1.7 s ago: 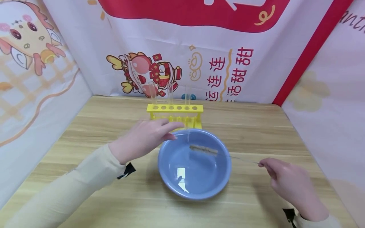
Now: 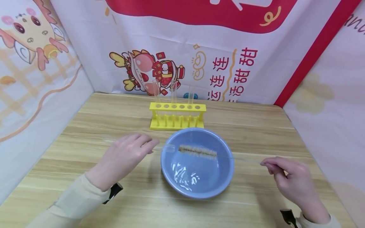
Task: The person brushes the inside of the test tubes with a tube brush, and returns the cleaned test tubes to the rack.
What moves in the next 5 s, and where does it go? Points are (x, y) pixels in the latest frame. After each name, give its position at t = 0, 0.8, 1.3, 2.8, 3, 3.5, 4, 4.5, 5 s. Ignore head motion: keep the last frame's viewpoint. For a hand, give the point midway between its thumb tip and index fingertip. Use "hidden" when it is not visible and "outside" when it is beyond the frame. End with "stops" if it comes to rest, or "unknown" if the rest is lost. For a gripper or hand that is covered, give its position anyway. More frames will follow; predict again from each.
clear glass test tube: (140, 143) (144, 144) (147, 142) (164, 138) (168, 140) (177, 144) (181, 146) (178, 149) (175, 148)
wire-handled tube brush: (222, 157) (220, 160) (219, 158) (207, 152) (202, 151) (191, 149) (186, 148) (185, 151) (184, 150)
left hand: (152, 147) (155, 147) (159, 146) (178, 142) (180, 144) (190, 150) (195, 151) (184, 152) (176, 151)
right hand: (262, 164) (260, 165) (258, 165) (242, 164) (237, 163) (227, 163) (226, 157) (227, 153) (227, 154)

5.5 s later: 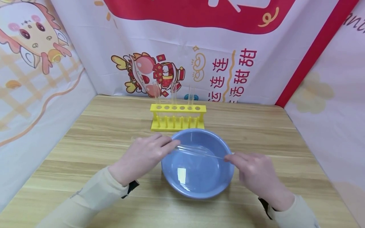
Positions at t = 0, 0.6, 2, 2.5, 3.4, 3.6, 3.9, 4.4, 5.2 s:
clear glass test tube: (169, 146) (162, 143) (155, 143) (153, 143) (158, 147) (161, 147) (165, 146) (171, 145) (173, 144)
wire-handled tube brush: (185, 150) (194, 151) (203, 157) (204, 153) (203, 161) (202, 159) (197, 156) (189, 152) (180, 146)
left hand: (171, 147) (164, 144) (157, 144) (157, 142) (164, 148) (166, 146) (169, 146) (175, 145) (177, 146)
right hand: (231, 159) (233, 162) (243, 171) (245, 164) (250, 166) (245, 165) (237, 166) (230, 165) (221, 157)

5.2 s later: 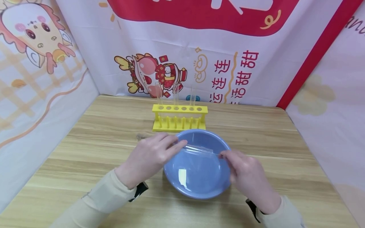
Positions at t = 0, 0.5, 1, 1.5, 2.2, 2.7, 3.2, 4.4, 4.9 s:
clear glass test tube: (176, 144) (174, 145) (170, 144) (164, 142) (158, 141) (155, 141) (154, 141) (152, 143) (152, 144)
wire-handled tube brush: (182, 146) (182, 147) (180, 146) (181, 145) (186, 147) (190, 149) (195, 152) (203, 156) (206, 158)
left hand: (179, 146) (175, 146) (171, 145) (166, 142) (162, 141) (160, 142) (157, 141) stops
right hand: (223, 157) (224, 151) (223, 153) (222, 156) (227, 160) (231, 163) (236, 167) (245, 172) (246, 170)

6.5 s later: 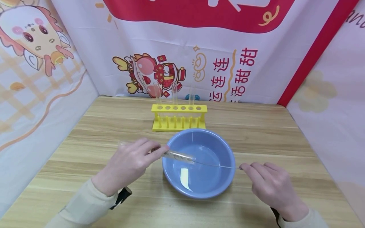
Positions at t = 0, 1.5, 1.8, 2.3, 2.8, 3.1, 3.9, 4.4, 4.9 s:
clear glass test tube: (156, 152) (172, 153) (173, 153) (172, 145) (172, 143) (171, 143) (165, 140) (162, 140) (160, 139)
wire-handled tube brush: (200, 163) (179, 156) (178, 154) (180, 146) (180, 144) (179, 143) (187, 142) (192, 144) (199, 146)
left hand: (162, 151) (176, 154) (176, 153) (176, 149) (173, 148) (173, 146) (167, 142) (165, 142) (163, 141)
right hand: (247, 165) (223, 171) (222, 165) (220, 145) (217, 144) (217, 144) (226, 146) (231, 150) (238, 153)

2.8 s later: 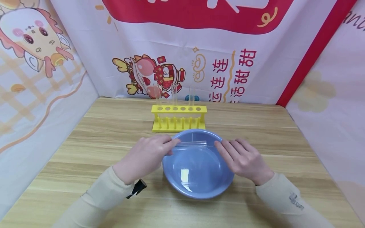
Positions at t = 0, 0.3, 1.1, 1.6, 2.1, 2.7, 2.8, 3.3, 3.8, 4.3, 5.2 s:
clear glass test tube: (172, 144) (171, 143) (165, 141) (162, 140) (160, 140) (157, 139) (157, 139) (154, 138) (151, 139) (151, 141) (145, 138)
wire-handled tube brush: (180, 144) (179, 144) (187, 143) (192, 144) (199, 146) (204, 147) (205, 147) (208, 147) (209, 149) (212, 151) (227, 155)
left hand: (173, 148) (173, 147) (167, 143) (165, 142) (163, 141) (161, 140) (160, 140) (157, 139) (154, 139) (152, 142) (149, 140)
right hand: (217, 144) (217, 144) (226, 146) (231, 150) (238, 153) (242, 154) (243, 154) (246, 155) (248, 155) (249, 156) (259, 158)

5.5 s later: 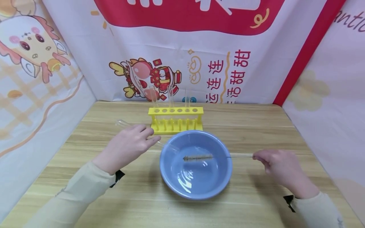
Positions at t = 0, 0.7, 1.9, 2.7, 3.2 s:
clear glass test tube: (148, 136) (181, 104) (196, 90) (195, 103) hidden
wire-handled tube brush: (221, 157) (216, 160) (214, 159) (214, 159) hidden
left hand: (152, 138) (190, 106) (197, 94) (195, 99) unknown
right hand: (253, 157) (248, 160) stops

